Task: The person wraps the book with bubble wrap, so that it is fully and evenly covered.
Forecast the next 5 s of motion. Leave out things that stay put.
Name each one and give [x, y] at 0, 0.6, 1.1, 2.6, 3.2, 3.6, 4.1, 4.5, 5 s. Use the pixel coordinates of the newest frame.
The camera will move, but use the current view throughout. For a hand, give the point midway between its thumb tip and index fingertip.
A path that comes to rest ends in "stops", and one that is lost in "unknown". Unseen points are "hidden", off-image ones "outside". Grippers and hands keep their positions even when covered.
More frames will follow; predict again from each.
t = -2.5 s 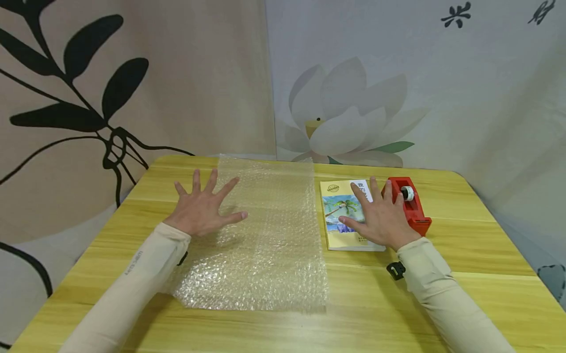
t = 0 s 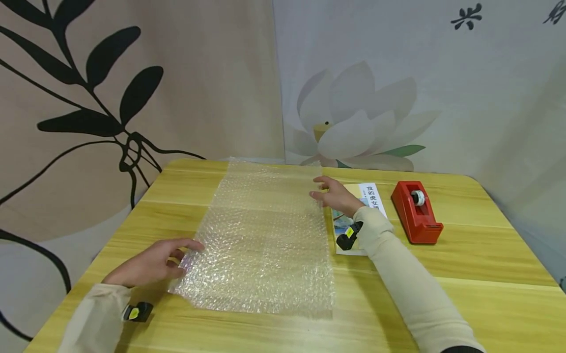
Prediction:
left hand: [193, 263] [190, 260] [189, 245] [192, 215] [207, 203] [231, 204] [267, 217] [294, 221] [321, 226]
right hand: [307, 186] [307, 192] [316, 199] [324, 214] [343, 206] [355, 205] [368, 211] [374, 218] [376, 224]

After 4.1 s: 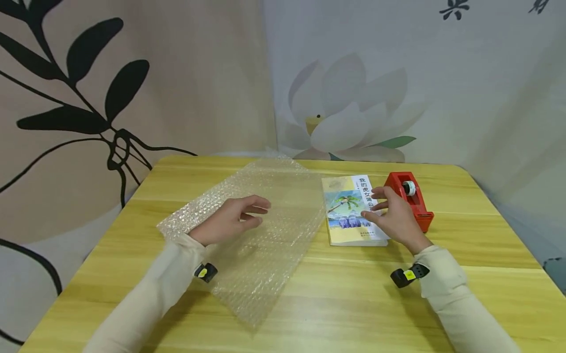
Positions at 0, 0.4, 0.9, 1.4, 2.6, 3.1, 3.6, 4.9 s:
paperback book with palm tree cover: [352, 209] [352, 209] [352, 208] [353, 209] [354, 210] [359, 211] [366, 209] [351, 195]
left hand: [262, 212] [289, 216] [316, 219] [329, 231] [347, 241] [342, 223] [349, 220] [327, 210]
right hand: [361, 203] [367, 210] [369, 215] [367, 218] [364, 228] [366, 227] [372, 214] [360, 201]

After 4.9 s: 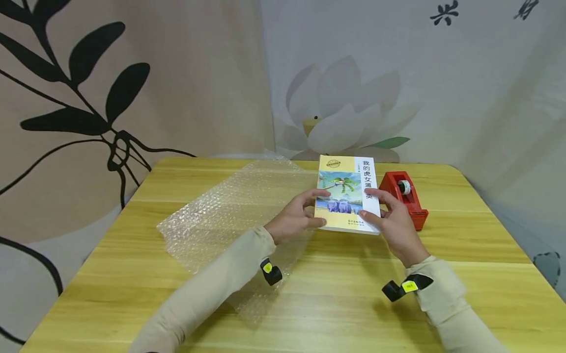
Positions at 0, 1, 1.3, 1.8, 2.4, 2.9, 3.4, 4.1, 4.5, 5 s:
paperback book with palm tree cover: [348, 193] [292, 198] [281, 199] [262, 203] [261, 202] [261, 202] [261, 203] [259, 207] stops
left hand: [324, 209] [270, 213] [258, 213] [241, 213] [239, 214] [238, 218] [240, 220] [237, 226] stops
right hand: [357, 199] [306, 208] [292, 208] [273, 215] [271, 216] [270, 217] [272, 216] [269, 221] [270, 224] [271, 225]

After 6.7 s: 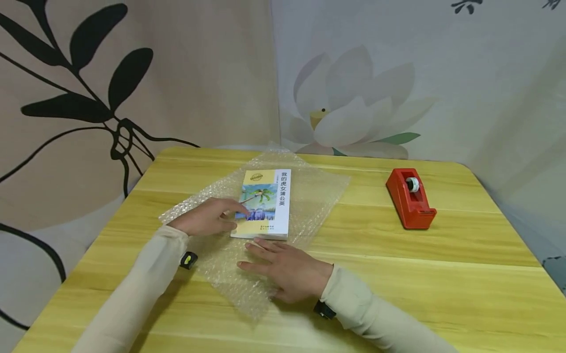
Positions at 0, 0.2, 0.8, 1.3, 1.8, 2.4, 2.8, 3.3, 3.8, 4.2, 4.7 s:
clear bubble wrap sheet: [258, 220] [259, 219] [259, 211] [260, 203] stops
left hand: [239, 222] [236, 226] [234, 226] [234, 224] [223, 201] [235, 207] [252, 234] [254, 234] [254, 228] [252, 218] [254, 183]
right hand: [251, 280] [250, 275] [252, 248] [255, 232] [262, 219] [265, 212] [264, 205] [265, 199] [258, 223] stops

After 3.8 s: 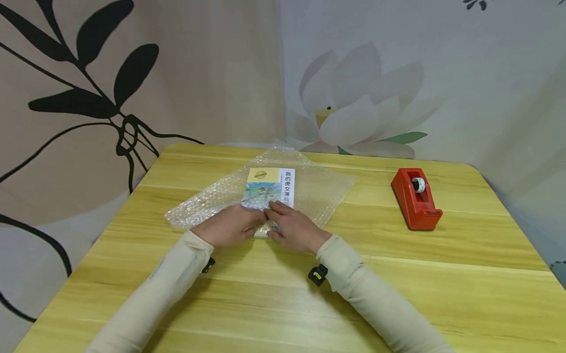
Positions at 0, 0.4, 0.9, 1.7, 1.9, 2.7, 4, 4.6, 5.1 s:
left hand: [258, 226] [256, 216] [258, 182] [247, 148] [247, 148] [261, 155] [264, 177] [262, 190] [256, 188]

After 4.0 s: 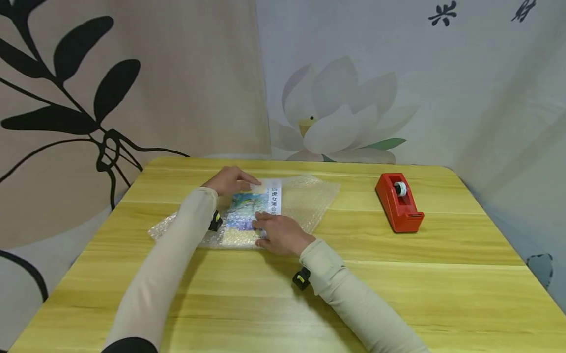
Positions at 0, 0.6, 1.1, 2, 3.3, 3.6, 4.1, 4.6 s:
left hand: [251, 186] [248, 199] [243, 197] [242, 200] [164, 217] [181, 227] [204, 228] [206, 231]
right hand: [249, 234] [249, 233] [252, 225] [252, 219] unknown

